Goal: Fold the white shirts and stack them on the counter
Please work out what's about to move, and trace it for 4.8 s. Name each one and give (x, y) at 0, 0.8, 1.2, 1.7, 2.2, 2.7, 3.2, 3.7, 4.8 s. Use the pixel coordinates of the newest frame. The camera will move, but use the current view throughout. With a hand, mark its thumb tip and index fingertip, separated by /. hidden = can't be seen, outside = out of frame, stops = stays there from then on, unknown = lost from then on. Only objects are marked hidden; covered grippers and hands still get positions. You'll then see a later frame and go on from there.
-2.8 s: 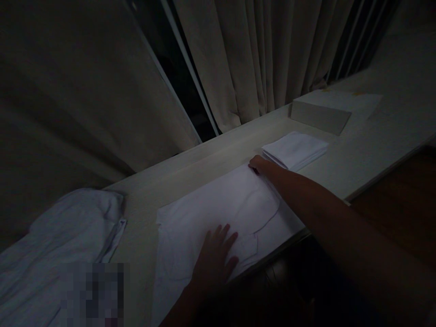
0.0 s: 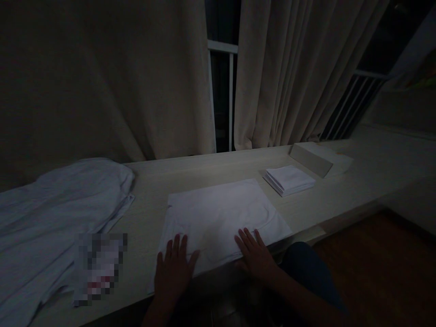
white shirt: (218, 223) (218, 223) (218, 223) (218, 223) (216, 221) (217, 226) (221, 227) (220, 238) (218, 239)
left hand: (195, 254)/(185, 237) (193, 207)/(178, 202) unknown
right hand: (238, 264)/(236, 238) (253, 219)/(260, 206) (253, 219)/(261, 206) (258, 215)/(262, 204) (270, 207)/(276, 203) (271, 209)/(278, 203) (277, 219)/(272, 210) (291, 236)/(280, 229) (286, 236)/(279, 231)

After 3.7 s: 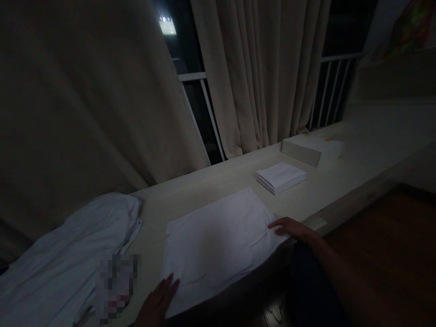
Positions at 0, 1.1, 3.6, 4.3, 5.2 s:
white shirt: (219, 245) (218, 247) (212, 221) (213, 226) (215, 222)
left hand: (156, 318)/(178, 284) (158, 312)/(178, 288) (174, 228)/(171, 232) (168, 244)/(164, 246) unknown
right hand: (278, 233)/(270, 227) (274, 234)/(269, 229) (252, 196)/(256, 199) (257, 201)/(257, 197) (258, 200)/(258, 196)

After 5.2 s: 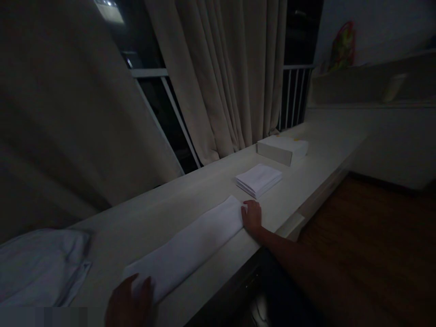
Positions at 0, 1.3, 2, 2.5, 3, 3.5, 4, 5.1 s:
white shirt: (194, 245) (195, 266) (195, 266) (198, 266) stops
right hand: (241, 210)/(240, 205) (201, 254)/(197, 240) (205, 246)/(203, 232) (206, 245)/(206, 230) (208, 245)/(207, 230) (208, 245)/(208, 230) (209, 244)/(208, 228) (197, 266)/(194, 248)

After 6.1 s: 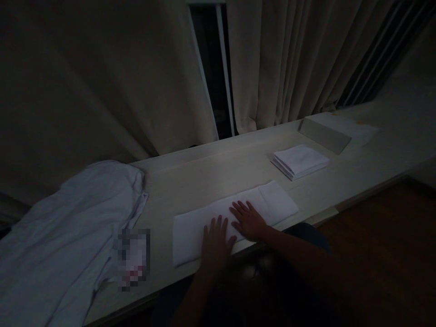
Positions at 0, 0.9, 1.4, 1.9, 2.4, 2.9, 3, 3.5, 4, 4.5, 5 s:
left hand: (231, 236)/(226, 219) (192, 241)/(186, 225) (191, 241)/(185, 225) (191, 241)/(187, 226) (216, 232)/(216, 217) unknown
right hand: (232, 224)/(229, 209) (225, 227)/(222, 212) (207, 249)/(202, 227) (239, 213)/(234, 198) (220, 226)/(218, 206) (263, 210)/(260, 194) (270, 203)/(268, 189) (271, 200)/(271, 186) (264, 196)/(265, 184) (262, 199)/(263, 186) (240, 208)/(237, 197)

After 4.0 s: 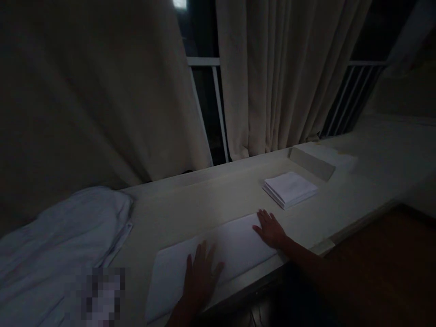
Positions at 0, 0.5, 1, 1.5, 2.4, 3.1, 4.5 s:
left hand: (218, 263)/(213, 244) (179, 260)/(173, 245) (183, 261)/(183, 244) (208, 258)/(207, 240) (181, 286)/(175, 266) (185, 319)/(174, 300) (185, 320)/(170, 303)
right hand: (255, 227)/(258, 214) (254, 231)/(256, 215) (231, 242)/(228, 228) (226, 237)/(224, 224) (244, 244)/(240, 229) (186, 306)/(178, 291) (160, 275)/(155, 264)

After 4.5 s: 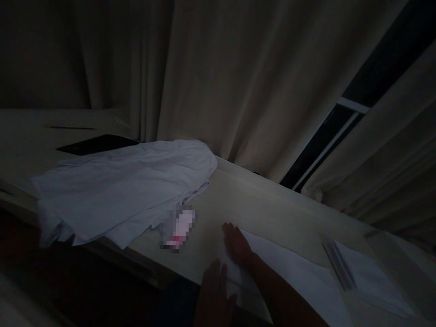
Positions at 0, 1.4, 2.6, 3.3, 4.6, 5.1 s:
white shirt: (281, 282) (281, 282) (281, 282) (281, 282) (275, 287) (307, 299)
left hand: (229, 292)/(228, 267) (242, 286)/(239, 262) outside/(355, 324) (293, 289)/(297, 275) unknown
right hand: (226, 238)/(223, 226) (313, 308)/(313, 285) (316, 260)/(318, 251) (283, 263)/(280, 248) outside outside

